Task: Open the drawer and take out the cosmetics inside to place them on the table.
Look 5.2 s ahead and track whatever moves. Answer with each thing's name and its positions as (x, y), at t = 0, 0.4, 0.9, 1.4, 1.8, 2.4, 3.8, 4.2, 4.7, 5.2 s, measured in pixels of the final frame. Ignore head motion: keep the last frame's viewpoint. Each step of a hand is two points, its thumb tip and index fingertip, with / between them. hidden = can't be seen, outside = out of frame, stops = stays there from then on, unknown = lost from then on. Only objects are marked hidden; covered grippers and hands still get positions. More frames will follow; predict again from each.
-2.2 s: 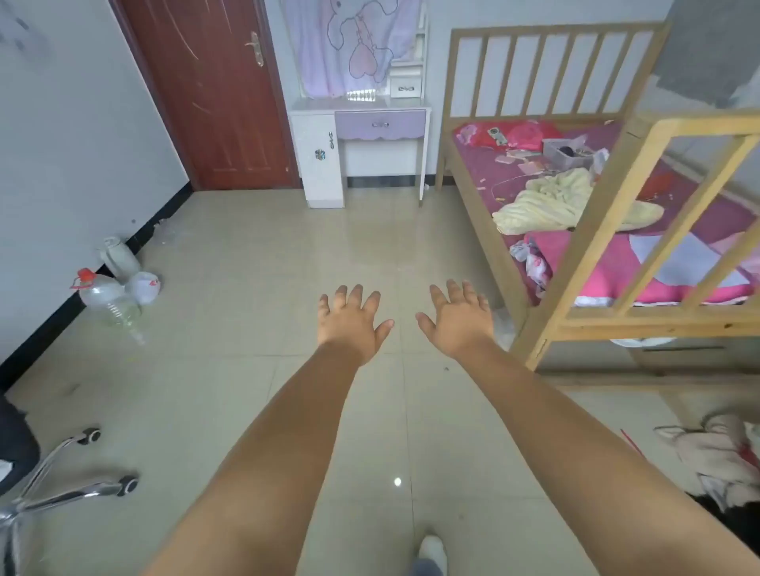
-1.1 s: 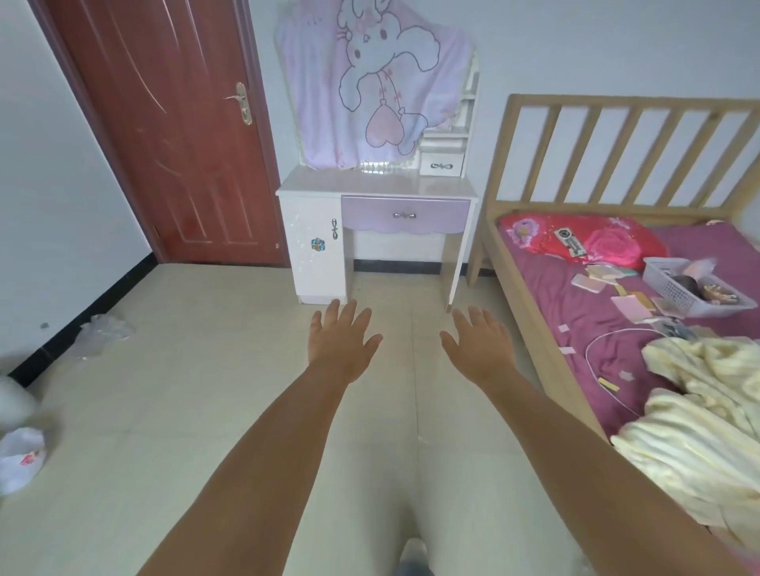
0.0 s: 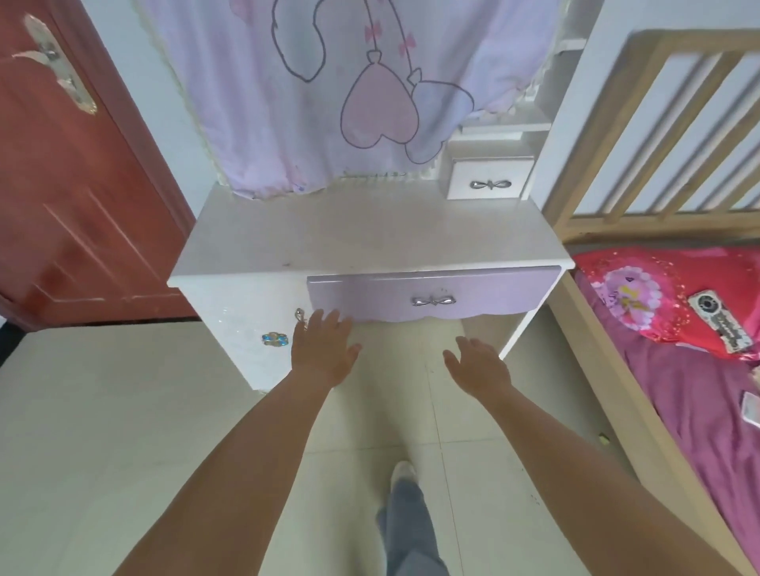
wide lilac-fronted drawer: (433, 296) (433, 296) (433, 298) (443, 325) (448, 333) (449, 348) (456, 381) stops
small grey square box with ring logo: hidden hidden hidden hidden (341, 290) (341, 290) (354, 313) (296, 264) (210, 265) (199, 258)
rounded pink compact: hidden hidden hidden (403, 292) (403, 292) (403, 292) (389, 308) (339, 250) (241, 253) (231, 253)
left hand: (358, 336)/(350, 308) (363, 292)/(360, 273) (356, 291)/(357, 275) (354, 342)/(357, 326) (356, 364)/(363, 344) (367, 362)/(367, 347) (355, 334)/(355, 301) (299, 297)/(295, 255) (211, 290)/(213, 259) (207, 273)/(211, 251)
right hand: (448, 350)/(458, 340) (431, 329)/(438, 316) (433, 328)/(433, 319) (436, 341)/(441, 346) (439, 352)/(441, 337) (442, 366)/(441, 346) (386, 329)/(393, 309) (340, 275)/(333, 251) (245, 269)/(236, 249) (234, 271)/(227, 246)

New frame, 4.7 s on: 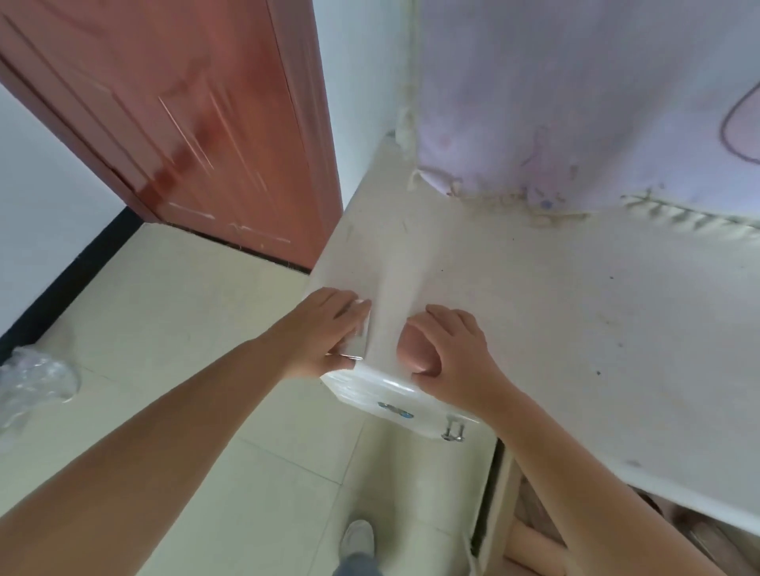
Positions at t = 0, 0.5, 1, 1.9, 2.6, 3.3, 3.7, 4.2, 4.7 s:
small grey square box with ring logo: (353, 333) (339, 316) (332, 311) stops
rounded pink compact: (419, 348) (398, 328) (402, 333) stops
peach cosmetic tube: (537, 550) (537, 550) (537, 550) (551, 563) (493, 378) (479, 356) (473, 347) (470, 356) (470, 356)
beige foundation bottle with round black cap: (620, 524) (620, 524) (620, 524) (613, 538) (621, 414) (563, 387) (535, 379) stops
left hand: (339, 369)/(359, 311) (342, 346)/(358, 292) (469, 469)/(470, 438) (555, 548)/(552, 524) (495, 374)/(474, 331) (472, 436)/(472, 398) (486, 364)/(474, 343) (560, 554)/(566, 501) (570, 539)/(551, 485)
right hand: (413, 369)/(405, 314) (390, 362)/(390, 297) (536, 469)/(539, 431) (643, 565)/(633, 569) (616, 435)/(625, 387) (581, 418)/(541, 375) (563, 406)/(512, 360) outside/(631, 564) (620, 573)/(598, 540)

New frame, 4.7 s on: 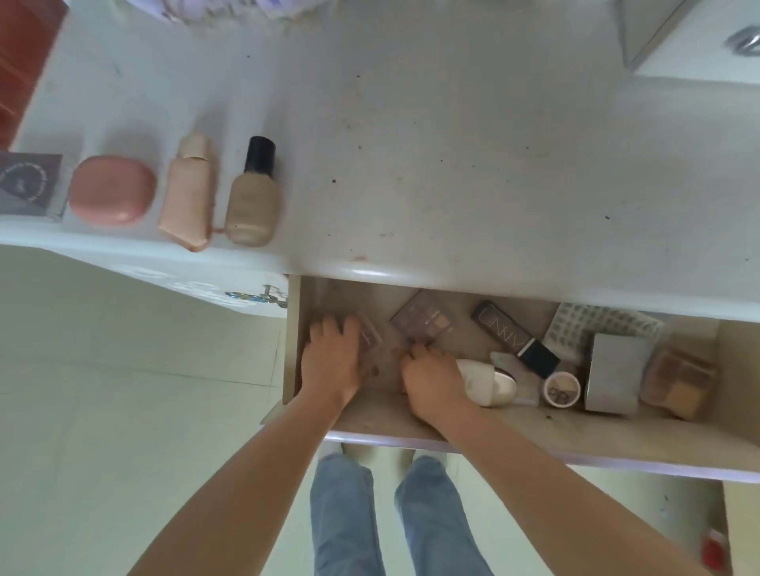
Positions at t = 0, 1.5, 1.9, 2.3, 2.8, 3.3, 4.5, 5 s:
small mauve eyeshadow case: (360, 333) (326, 214) stops
small pink blush case: (416, 371) (391, 219) stops
dark nine-shade eyeshadow palette: (423, 318) (423, 318) (432, 326) (426, 355) (498, 203) (465, 231) stops
white oval sunscreen bottle: (484, 384) (484, 384) (469, 380) (489, 384) (584, 223) (544, 227) (559, 226) (559, 226)
tall dark rectangular foundation bottle: (515, 338) (515, 338) (515, 338) (515, 338) (515, 338) (515, 338) (501, 353) (612, 309)
silver rectangular makeup case: (616, 373) (616, 373) (616, 373) (616, 373) (616, 373) (616, 373) (608, 353) (704, 355)
left hand: (368, 355)/(352, 314) (351, 258)/(312, 220) (411, 376)/(418, 341) (424, 384)/(422, 331) (505, 245)/(485, 195) (466, 255)/(485, 198) (494, 357)/(511, 325) (634, 308)/(617, 253)
right hand: (413, 369)/(405, 351) (442, 224)/(433, 222) (475, 403)/(475, 356) (486, 387)/(494, 358) (620, 183)/(628, 143) (589, 183)/(568, 181) (583, 361)/(644, 337) (676, 380)/(712, 308)

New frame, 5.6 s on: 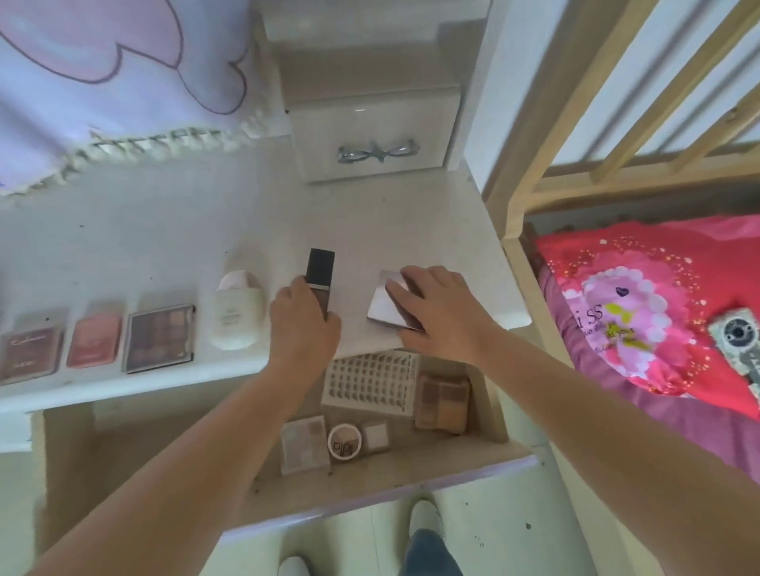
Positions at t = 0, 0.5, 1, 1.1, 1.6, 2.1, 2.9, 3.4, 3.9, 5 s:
tall dark rectangular foundation bottle: (316, 291) (304, 280) (304, 293) (304, 291) (301, 301) stops
silver rectangular makeup case: (398, 303) (376, 285) (372, 286) (372, 286) (378, 288) stops
clear pale square palette: (304, 444) (304, 444) (304, 444) (304, 444) (307, 444) (310, 444) (360, 379) (463, 263) (472, 280) (472, 280)
small round white jar: (344, 442) (344, 442) (344, 442) (344, 442) (344, 442) (341, 442) (437, 348) (517, 278) (506, 232) (453, 209)
left hand: (324, 309)/(310, 288) (311, 288)/(291, 268) (287, 300)/(282, 281) (290, 301)/(281, 277) (303, 392)/(294, 372) (286, 450)/(289, 415) (339, 374)/(338, 356) (452, 241)/(445, 228) (449, 243)/(441, 230) (366, 421)/(374, 374)
right hand: (405, 342)/(407, 304) (382, 313)/(366, 285) (377, 312)/(364, 294) (377, 312)/(366, 295) (374, 313)/(354, 304) (369, 446)/(336, 439) (435, 369)/(430, 335) (514, 292)/(509, 279) (494, 248)/(499, 233) (433, 409)/(434, 383)

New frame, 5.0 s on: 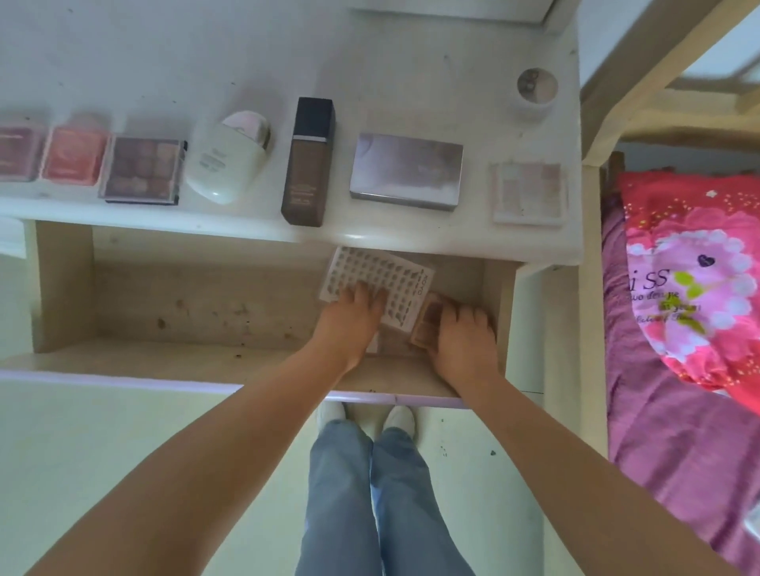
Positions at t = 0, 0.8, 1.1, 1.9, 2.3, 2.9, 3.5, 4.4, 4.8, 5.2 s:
clear tray of false eyelashes: (378, 286) (383, 304) (368, 233) (303, 48) (313, 49) stops
brown contour palette: (439, 324) (430, 330) (455, 278) (451, 92) (438, 84) stops
tiny square single eyeshadow case: (372, 343) (372, 343) (372, 343) (372, 343) (372, 343) (373, 341) (521, 184) (528, 83) (530, 73) (530, 73)
left hand: (359, 323)/(380, 278) (356, 299)/(356, 274) (333, 245)/(315, 216) (319, 22)/(314, 21) (327, 43)/(328, 27) (292, 363)/(298, 334) (414, 185)/(400, 156) (445, 156)/(412, 111) (435, 158)/(414, 103) (422, 281)/(416, 231)
right hand: (433, 330)/(443, 304) (433, 323)/(435, 308) (468, 262)/(459, 244) (479, 90)/(483, 71) (449, 79)/(482, 33) (374, 336)/(373, 328) (498, 193)/(497, 175) (535, 65)/(533, 55) (569, 74)/(567, 62) (440, 342)/(456, 304)

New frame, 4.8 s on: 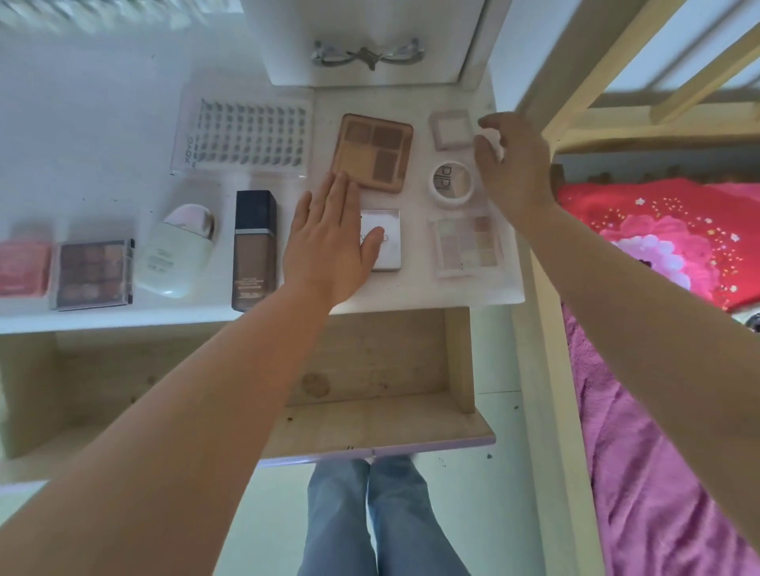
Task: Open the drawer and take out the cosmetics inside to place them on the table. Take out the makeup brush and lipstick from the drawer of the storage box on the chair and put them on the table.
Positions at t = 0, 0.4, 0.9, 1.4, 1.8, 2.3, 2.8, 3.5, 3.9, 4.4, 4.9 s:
wide lilac-fronted drawer: (237, 404) (237, 404) (228, 408) (206, 400) (220, 365) (218, 339) (118, 491) hidden hidden hidden hidden
left hand: (374, 223)/(347, 173) (376, 347)/(365, 297) (261, 451)/(257, 445) (260, 436)/(247, 415) (263, 349)/(191, 288) (263, 359)/(197, 284) outside unknown
right hand: (484, 132)/(482, 119) (401, 402)/(412, 360) (433, 452)/(441, 447) (405, 411)/(421, 407) (401, 337)/(410, 297) (412, 318)/(419, 289) (4, 488)/outside unknown

